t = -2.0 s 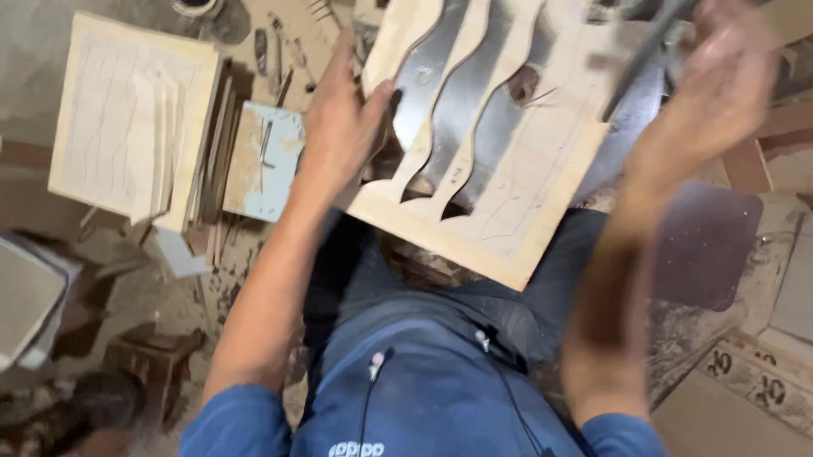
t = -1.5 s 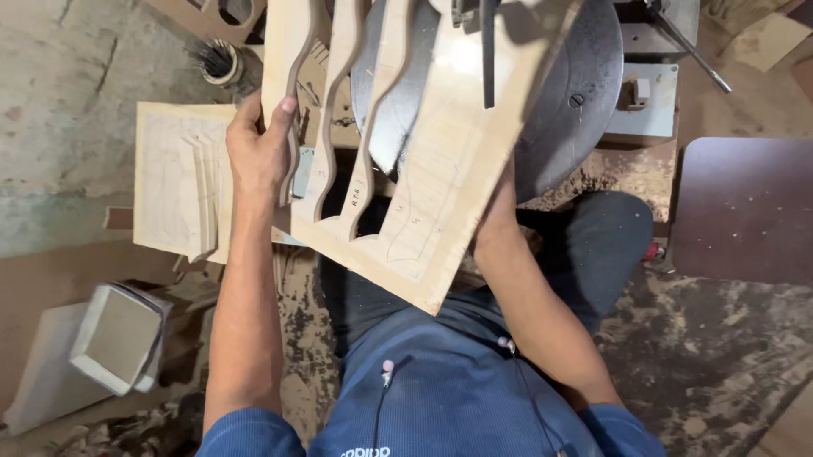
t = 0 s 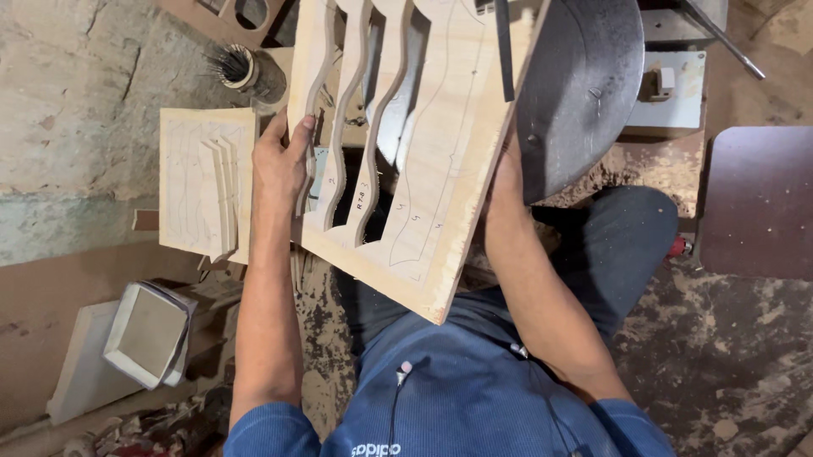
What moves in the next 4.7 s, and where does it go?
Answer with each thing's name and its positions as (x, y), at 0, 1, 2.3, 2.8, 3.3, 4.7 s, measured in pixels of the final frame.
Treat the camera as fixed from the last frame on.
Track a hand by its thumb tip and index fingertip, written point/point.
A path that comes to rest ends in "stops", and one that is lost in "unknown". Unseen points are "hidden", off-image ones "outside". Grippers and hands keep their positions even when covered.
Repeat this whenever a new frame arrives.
plywood board with wavy cutouts: (400, 121) (396, 124) (364, 123) (364, 123) (340, 103) (409, 121)
left hand: (308, 119)/(299, 107) (305, 114)/(298, 104) (579, 83)/(563, 17) (584, 10)/outside (353, 100)/(325, 58) (343, 173)/(354, 155)

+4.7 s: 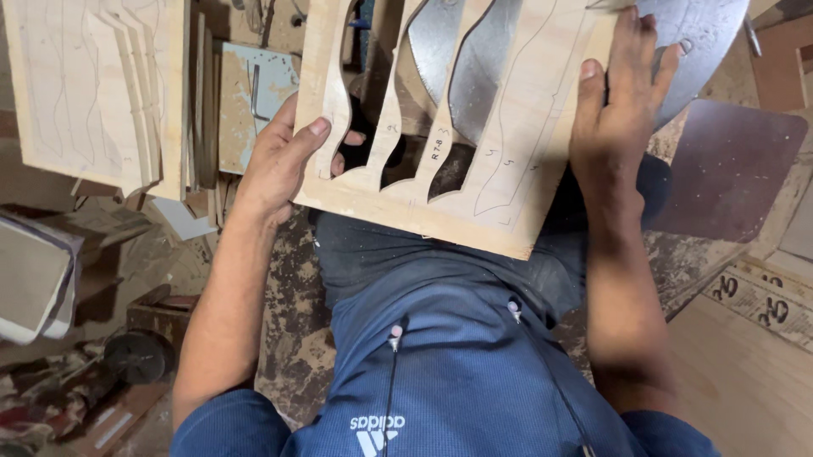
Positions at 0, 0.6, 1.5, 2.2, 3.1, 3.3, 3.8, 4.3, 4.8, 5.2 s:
plywood board with wavy cutouts: (455, 70) (455, 66) (454, 65) (451, 65) (455, 51) (453, 53) (450, 49) (448, 48) (449, 46) (452, 38)
left hand: (327, 119)/(336, 95) (325, 119)/(336, 99) (323, 115)/(335, 94) (323, 123)/(335, 101) (323, 113)/(335, 92) (323, 109)/(335, 89) (322, 107)/(335, 86) (321, 104)/(334, 82) stops
right hand: (593, 68)/(628, 14) (588, 67)/(625, 13) (589, 63)/(625, 9) (592, 62)/(625, 10) (594, 49)/outside (595, 52)/(620, 10) (595, 42)/outside (595, 38)/outside (594, 30)/(603, 0) (604, 33)/outside

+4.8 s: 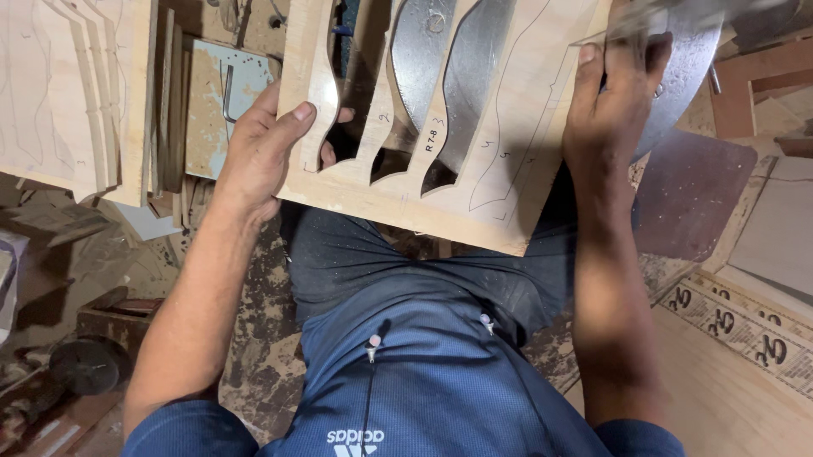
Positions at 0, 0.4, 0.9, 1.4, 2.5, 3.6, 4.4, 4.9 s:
plywood board with wavy cutouts: (447, 61) (451, 52) (455, 51) (448, 50) (447, 56) (451, 84) (465, 21) (470, 7)
left hand: (310, 107)/(325, 83) (313, 106)/(328, 87) (315, 99)/(331, 81) (309, 90)/(326, 72) (332, 136)/(341, 116) (373, 197)/(381, 179) outside unknown
right hand: (586, 52)/(595, 23) (594, 55)/(607, 15) (595, 50)/outside (595, 44)/(620, 6) (599, 36)/(626, 5) (593, 24)/(612, 5) (615, 36)/(629, 11) (593, 57)/(631, 27)

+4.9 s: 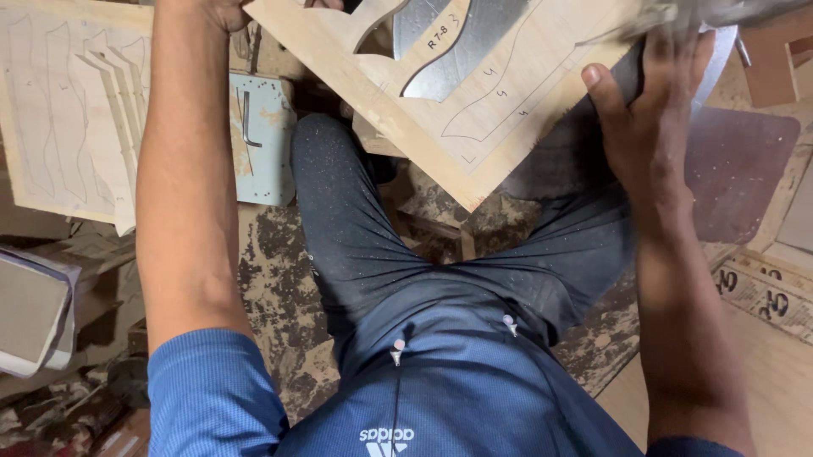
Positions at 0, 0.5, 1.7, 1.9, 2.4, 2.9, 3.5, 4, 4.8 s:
plywood board with wavy cutouts: (460, 38) (464, 25) (441, 51) (443, 54) (444, 52) (441, 38) (436, 41) (445, 40) (449, 38)
right hand: (586, 73)/(622, 39) (597, 70)/(632, 22) (547, 154)/(570, 109) (547, 153)/(571, 108) (549, 149)/(573, 103) (554, 149)/(578, 103) (551, 146)/(571, 101) (554, 143)/(575, 98) (555, 140)/(579, 96)

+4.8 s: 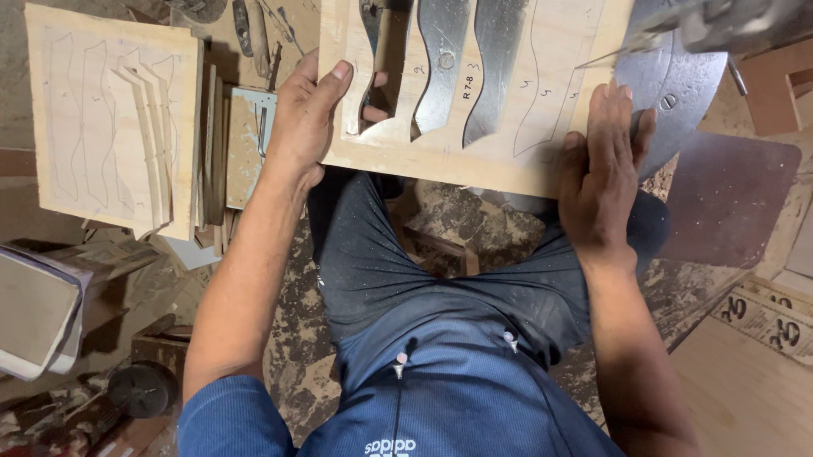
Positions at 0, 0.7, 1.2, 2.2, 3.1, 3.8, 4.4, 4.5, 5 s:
plywood board with wavy cutouts: (474, 32) (475, 34) (476, 28) (478, 37) (476, 27) (475, 4) (450, 29) (445, 38) (426, 111)
left hand: (345, 65)/(361, 49) (343, 60)/(361, 42) (344, 57)/(359, 39) (344, 38)/(360, 18) (346, 31)/(362, 15) (349, 32)/(362, 15) (350, 105)/(358, 93) (359, 133)/(364, 117) (435, 247)/(458, 244)
right hand: (577, 134)/(602, 91) (582, 126)/(607, 83) (585, 125)/(609, 82) (586, 115)/(612, 75) (595, 96)/(614, 49) (603, 87)/(617, 45) (596, 81)/(621, 40) (595, 76)/(622, 38) (608, 64)/(645, 24)

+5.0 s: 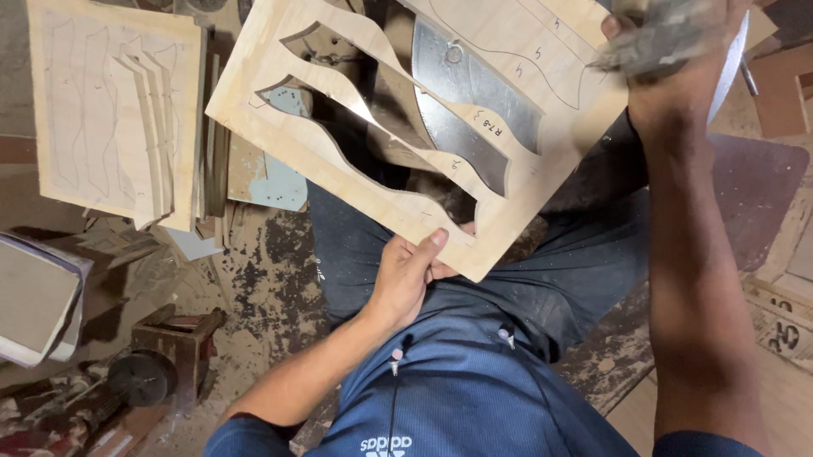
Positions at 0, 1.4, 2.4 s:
plywood board with wavy cutouts: (432, 89) (436, 57) (443, 29)
left hand: (440, 231)/(464, 228) (416, 186)/(429, 176) (406, 156)/(409, 142)
right hand: (628, 38)/outside (635, 25)/(651, 9) (643, 29)/(670, 7)

